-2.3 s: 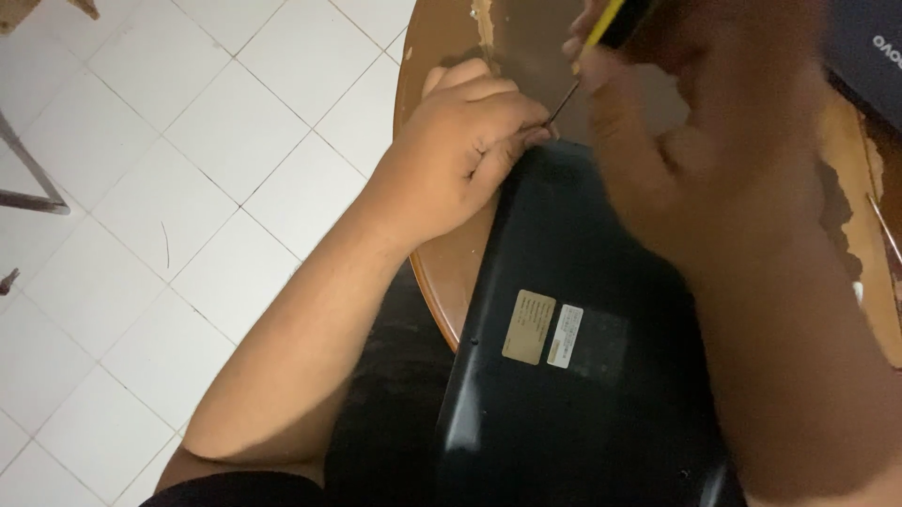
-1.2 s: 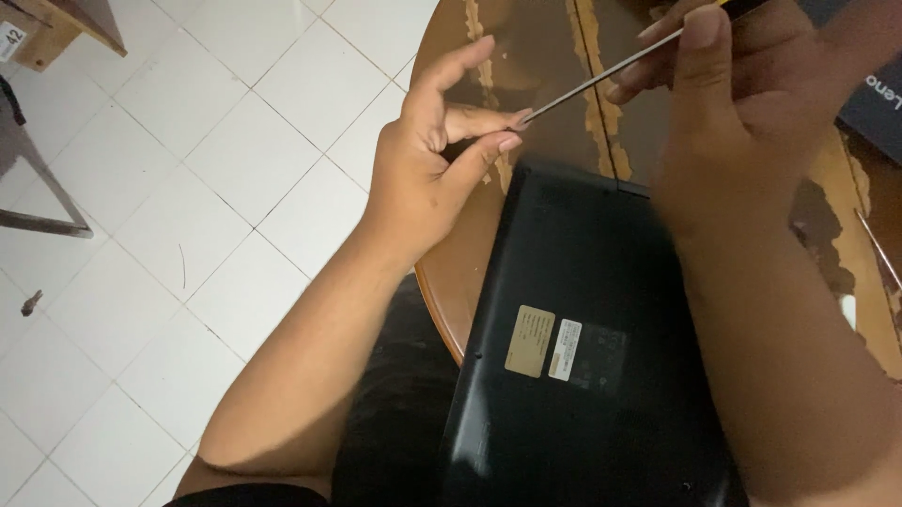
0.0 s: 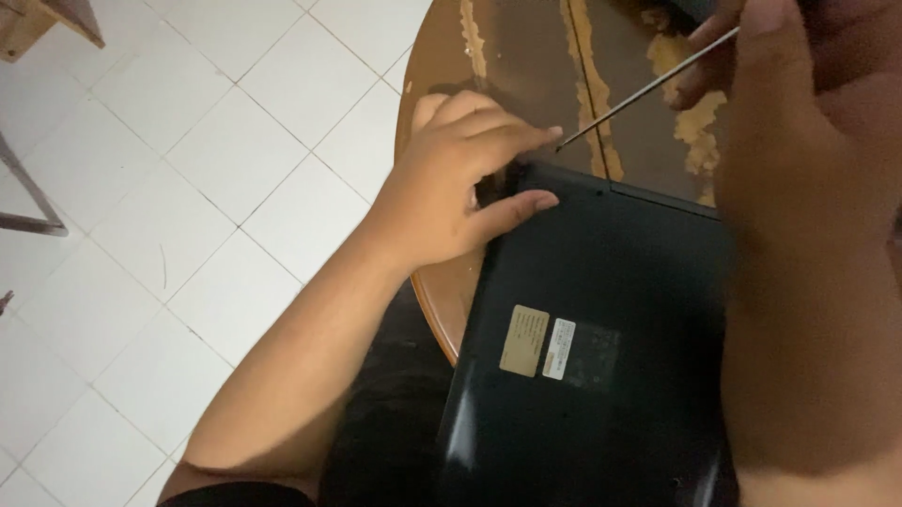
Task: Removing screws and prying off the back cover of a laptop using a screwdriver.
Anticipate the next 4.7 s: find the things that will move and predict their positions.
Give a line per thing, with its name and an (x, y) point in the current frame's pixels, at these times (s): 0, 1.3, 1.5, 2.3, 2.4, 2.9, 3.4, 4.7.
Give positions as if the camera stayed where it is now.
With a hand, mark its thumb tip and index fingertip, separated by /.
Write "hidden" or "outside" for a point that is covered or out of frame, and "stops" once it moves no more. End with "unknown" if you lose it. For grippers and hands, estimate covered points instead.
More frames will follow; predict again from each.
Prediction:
yellow and black screwdriver: (698, 56) (712, 65) (708, 98) (655, 128) (656, 127) (648, 135) (641, 143) (679, 143)
tiny black screw: (558, 148) (582, 157) (612, 185) (601, 194) (602, 193) stops
left hand: (555, 202)/(563, 136) (563, 220)/(563, 162) (567, 223)/(564, 172) stops
right hand: (753, 2)/(722, 7) outside/(750, 8) (750, 46)/(734, 45) (673, 88)/(690, 58) (675, 92)/(696, 38) (670, 99)/(693, 44) (667, 99)/(694, 69) (691, 83)/(723, 76)

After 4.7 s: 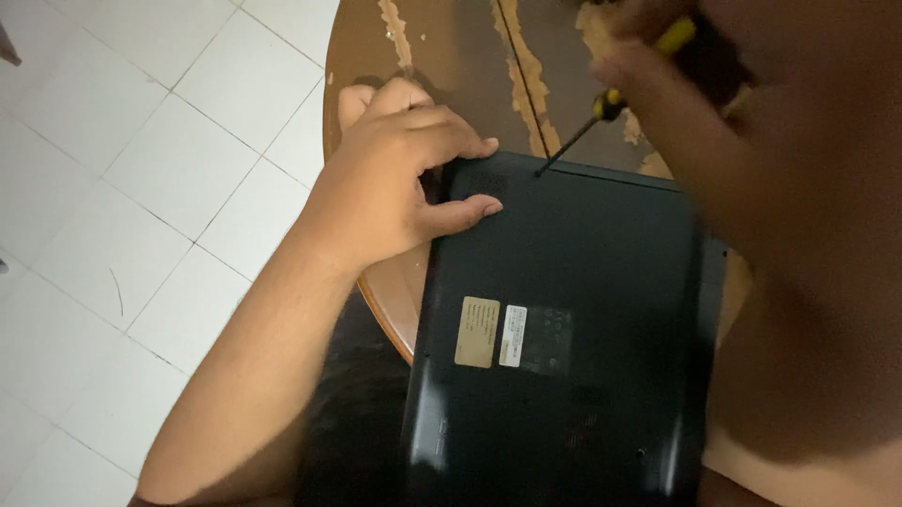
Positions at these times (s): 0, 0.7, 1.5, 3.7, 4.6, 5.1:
yellow and black screwdriver: (599, 114) (601, 122) (581, 124) hidden hidden hidden
left hand: (503, 208)/(496, 154) (504, 208)/(498, 151) (502, 227)/(497, 154) (510, 226)/(497, 146) (532, 276)/(533, 179) unknown
right hand: (602, 50)/(632, 40) (624, 50)/(586, 19) (586, 84)/(618, 52) unknown

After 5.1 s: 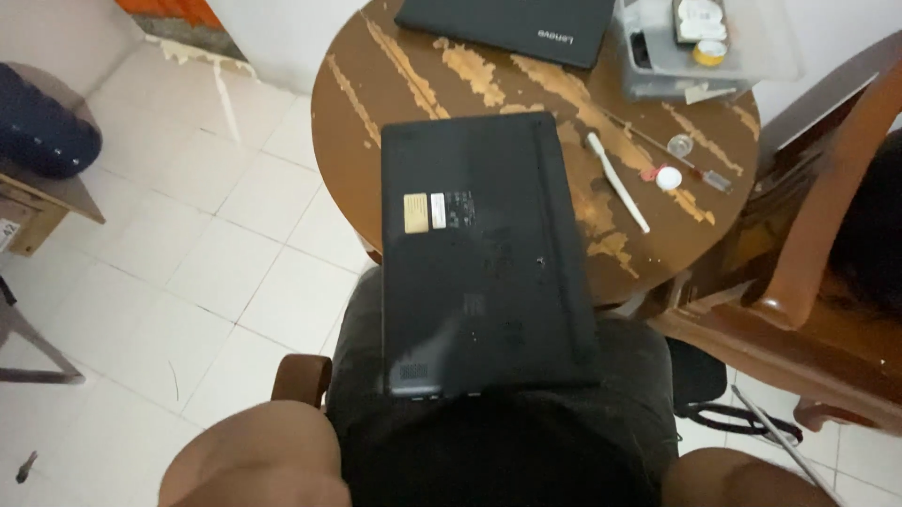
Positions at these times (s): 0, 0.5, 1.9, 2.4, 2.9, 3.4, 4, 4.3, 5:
black laptop with two stickers: (479, 245) (479, 245) (490, 239) (530, 260) (516, 263) (454, 262) (441, 263) (437, 263) (438, 254)
yellow and black screwdriver: hidden hidden (613, 391) (606, 391) (600, 395) (605, 421) (604, 428) (605, 435) (615, 435)

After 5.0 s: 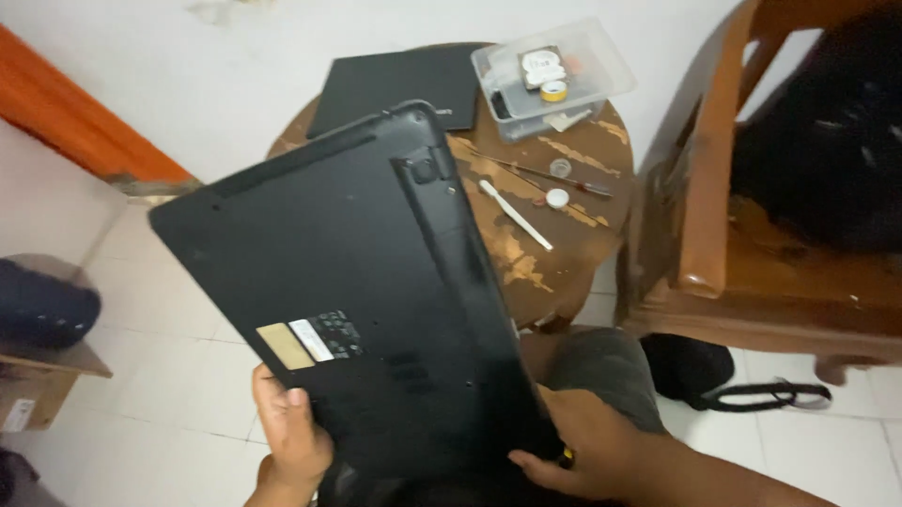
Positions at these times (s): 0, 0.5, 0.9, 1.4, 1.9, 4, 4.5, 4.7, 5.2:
black laptop with two stickers: (366, 331) (390, 316) (407, 321) (400, 289) (315, 257) (112, 437) (172, 365) (221, 321) (329, 271)
yellow and black screwdriver: (567, 456) (575, 424) (561, 393) (576, 367) (563, 344) hidden hidden hidden (559, 379)
left hand: (295, 396)/(291, 359) (302, 367)/(311, 353) (323, 351)/(330, 348) (287, 340)/(300, 345) (70, 405)/(104, 352) outside/(35, 484) outside/(76, 464) (68, 494)/(92, 428) (130, 431)/(130, 372)
right hand: (513, 458)/(507, 409) (525, 430)/(512, 378) (518, 400)/(508, 352) (533, 379)/(533, 339) (508, 349)/(517, 299) unknown

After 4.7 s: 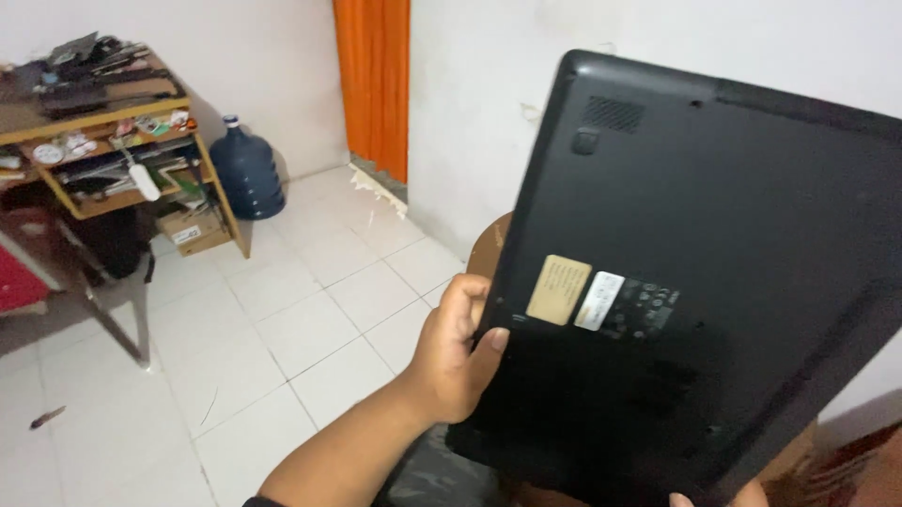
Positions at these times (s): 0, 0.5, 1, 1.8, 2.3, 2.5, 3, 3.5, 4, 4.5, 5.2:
black laptop with two stickers: (681, 310) (614, 322) (610, 306) (596, 325) (599, 330) (600, 333) (613, 337) (626, 334) (583, 369) (620, 358) (600, 418)
left hand: (503, 327)/(504, 304) (481, 319)/(482, 288) (472, 315)/(475, 282) (470, 320)/(473, 285) (470, 324)/(475, 289) (471, 326)/(476, 292) (477, 329)/(481, 295) (482, 329)/(487, 299) (486, 352)/(484, 354) (471, 345)/(474, 336) (505, 388)/(500, 388)

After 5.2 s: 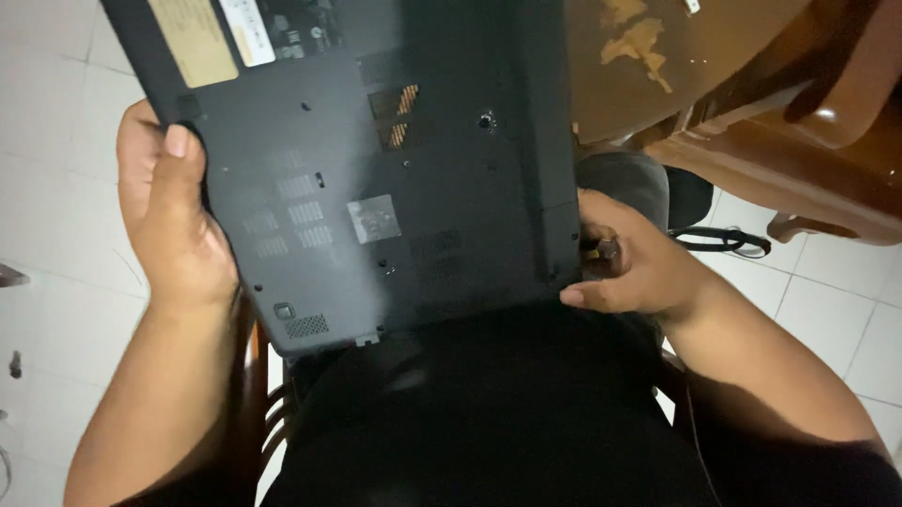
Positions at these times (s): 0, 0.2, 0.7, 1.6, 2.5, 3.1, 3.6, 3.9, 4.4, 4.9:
black laptop with two stickers: (366, 106) (343, 107) (331, 115) (359, 97) (308, 40) (269, 39) stops
yellow and black screwdriver: (605, 251) (593, 239) (590, 249) (671, 244) outside outside outside outside (762, 4) (766, 3)
tiny black screw: hidden hidden hidden hidden hidden outside outside (594, 38) (575, 69) (555, 71)
left hand: (182, 137)/(192, 119) (168, 152)/(177, 137) (144, 160)/(151, 147) (125, 109)/(147, 125) (167, 105)/(142, 97) (173, 119)/(76, 58) (396, 129)/(374, 20) (612, 186)/(610, 17) (579, 116)/(618, 61) (523, 69)/(559, 63)
right hand: (564, 295)/(527, 212) (558, 282)/(515, 212) (557, 293)/(511, 230) (641, 260)/(587, 185) outside outside outside outside outside outside

